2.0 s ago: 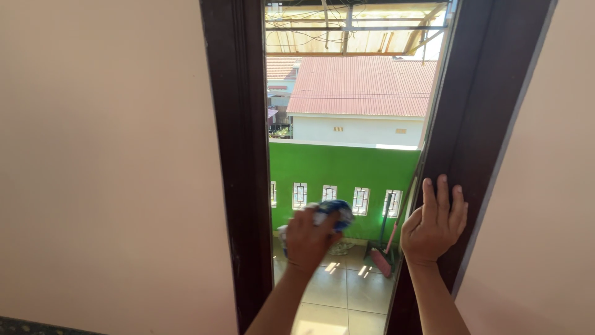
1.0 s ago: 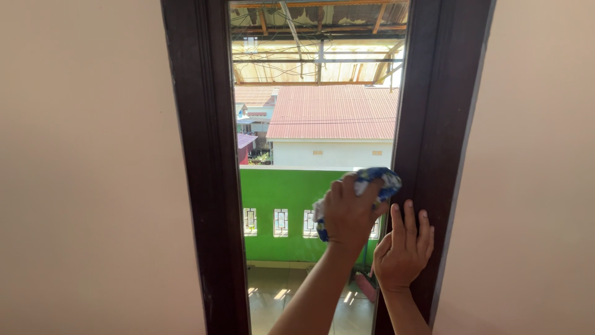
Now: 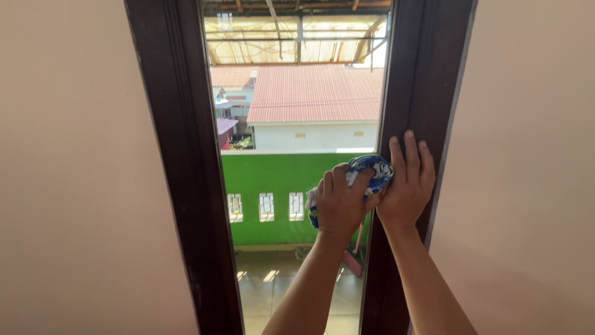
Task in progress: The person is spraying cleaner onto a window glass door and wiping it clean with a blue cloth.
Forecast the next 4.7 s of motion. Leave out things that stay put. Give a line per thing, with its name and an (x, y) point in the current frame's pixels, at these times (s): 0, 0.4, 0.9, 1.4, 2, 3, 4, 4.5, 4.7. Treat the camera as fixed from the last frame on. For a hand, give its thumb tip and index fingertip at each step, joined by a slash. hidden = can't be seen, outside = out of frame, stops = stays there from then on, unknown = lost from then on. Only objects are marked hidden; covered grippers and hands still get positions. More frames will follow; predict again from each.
blue and white patterned cloth: (363, 178) (283, 181) (297, 139) (351, 166) (258, 133) (261, 166) (360, 165) (242, 168) (240, 154)
left hand: (381, 191)/(369, 168) (298, 195)/(281, 174) (316, 146)/(297, 131) (368, 179)/(360, 160) (277, 142)/(259, 130) (278, 180)/(264, 163) (377, 181)/(369, 160) (264, 174)/(246, 160) (257, 155)/(237, 147)

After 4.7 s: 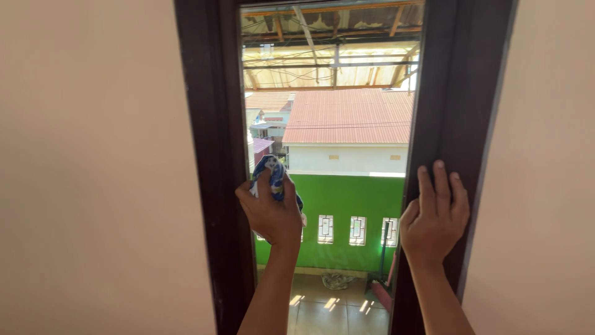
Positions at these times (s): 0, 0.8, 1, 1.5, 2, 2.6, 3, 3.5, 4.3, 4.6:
blue and white patterned cloth: (271, 177) (395, 188) (391, 198) (376, 255) (358, 266) (285, 267) (366, 282) (317, 308) (370, 310) (387, 317)
left hand: (288, 178)/(269, 170) (416, 202)/(402, 183) (411, 211)/(397, 192) (394, 266)/(381, 249) (374, 282)/(362, 259) (296, 266)/(280, 261) (383, 293)/(363, 275) (330, 319)/(315, 302) outside/(365, 306) outside/(384, 311)
right hand: (426, 196)/(423, 171) (421, 194)/(425, 171) (430, 198)/(427, 172) (416, 263)/(418, 238) (421, 271)/(420, 247) (421, 274)/(421, 248) (422, 272)/(421, 247) (423, 274)/(421, 248) (425, 270)/(424, 245) (431, 291)/(429, 267)

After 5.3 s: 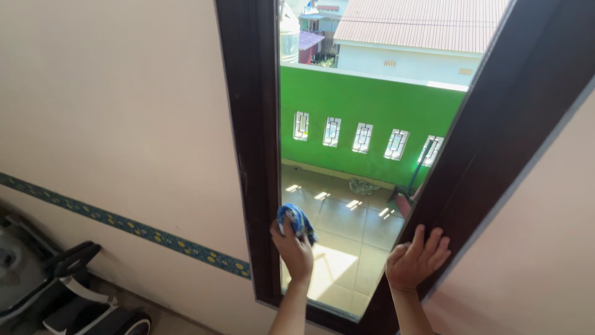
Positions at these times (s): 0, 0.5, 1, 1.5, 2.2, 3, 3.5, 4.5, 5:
blue and white patterned cloth: (296, 221) (379, 242) (321, 231) (308, 221) (379, 222) (379, 218) (377, 190) (345, 234) (349, 150)
left hand: (304, 231)/(288, 214) (373, 257)/(378, 235) (325, 250)/(324, 229) (316, 236)/(304, 214) (393, 237)/(382, 215) (395, 231)/(385, 215) (391, 208)/(381, 188) (358, 249)/(349, 228) (366, 161)/(350, 143)
right hand: (410, 242)/(422, 225) (409, 239)/(423, 226) (410, 243)/(425, 226) (409, 243)/(426, 226) (397, 239)/(415, 225) (400, 244)/(412, 228) (400, 241)/(412, 226) (403, 239)/(415, 226) (411, 215)/(427, 201)

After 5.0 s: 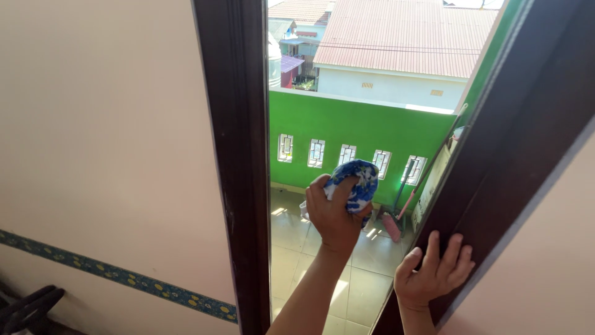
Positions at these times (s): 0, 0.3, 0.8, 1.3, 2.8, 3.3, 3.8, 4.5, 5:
blue and white patterned cloth: (351, 184) (347, 211) (325, 276) (316, 177) (292, 181) (288, 258) (341, 240) (299, 249) (350, 204)
left hand: (370, 196)/(353, 177) (360, 228)/(350, 208) (329, 293)/(333, 275) (332, 186)/(316, 171) (317, 184)/(291, 170) (306, 262)/(287, 253) (353, 252)/(339, 235) (312, 258)/(300, 245) (373, 219)/(355, 198)

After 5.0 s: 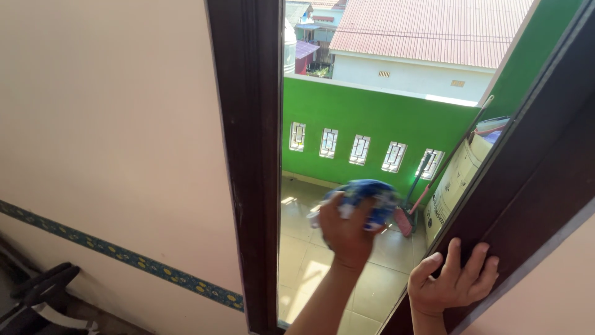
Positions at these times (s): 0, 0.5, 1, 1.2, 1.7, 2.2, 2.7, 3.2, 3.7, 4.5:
blue and white patterned cloth: (364, 204) (379, 263) (300, 209) (322, 184) (419, 228) (312, 241) (340, 151) (427, 210) (326, 259) (411, 142)
left hand: (388, 220)/(369, 197) (394, 281)/(390, 263) (323, 214)/(301, 203) (343, 196)/(323, 178) (447, 245)/(436, 225) (338, 251)/(315, 235) (365, 169)/(342, 145) (461, 233)/(441, 206) (344, 270)/(329, 251) (442, 161)/(418, 129)
right hand: (440, 257)/(457, 242) (442, 256)/(457, 241) (438, 254)/(452, 240) (436, 256)/(451, 240) (438, 255)/(455, 241) (436, 259)/(452, 245) (434, 255)/(447, 243) (442, 257)/(454, 244) (454, 265)/(459, 244) (448, 267)/(455, 248)

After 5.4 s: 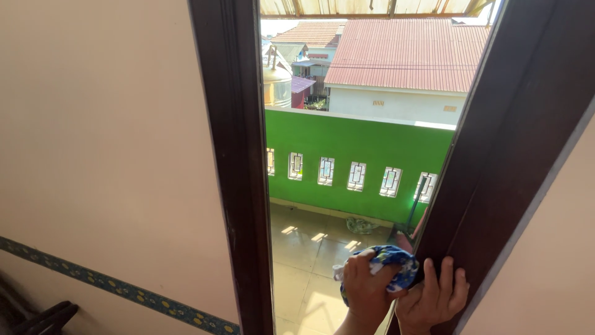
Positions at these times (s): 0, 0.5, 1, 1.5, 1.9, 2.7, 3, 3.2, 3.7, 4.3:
blue and white patterned cloth: (387, 268) (340, 319) (309, 266) (359, 327) (280, 320) (345, 314) (286, 291) (278, 287) (361, 292) (277, 258)
left hand: (412, 286)/(397, 265) outside/(353, 315) (325, 270)/(306, 261) outside/(362, 320) (280, 311)/(265, 311) (351, 318)/(333, 304) (291, 292)/(271, 285) (283, 285)/(264, 281) (371, 310)/(366, 286) (289, 268)/(273, 251)
right hand: (423, 283)/(429, 262) (432, 281)/(436, 262) (430, 280)/(430, 261) (432, 281)/(426, 263) (429, 279)/(422, 263) (432, 277)/(421, 263) (429, 284)/(434, 268) (408, 297)/(425, 279) (402, 294)/(424, 279) (400, 295)/(422, 279)

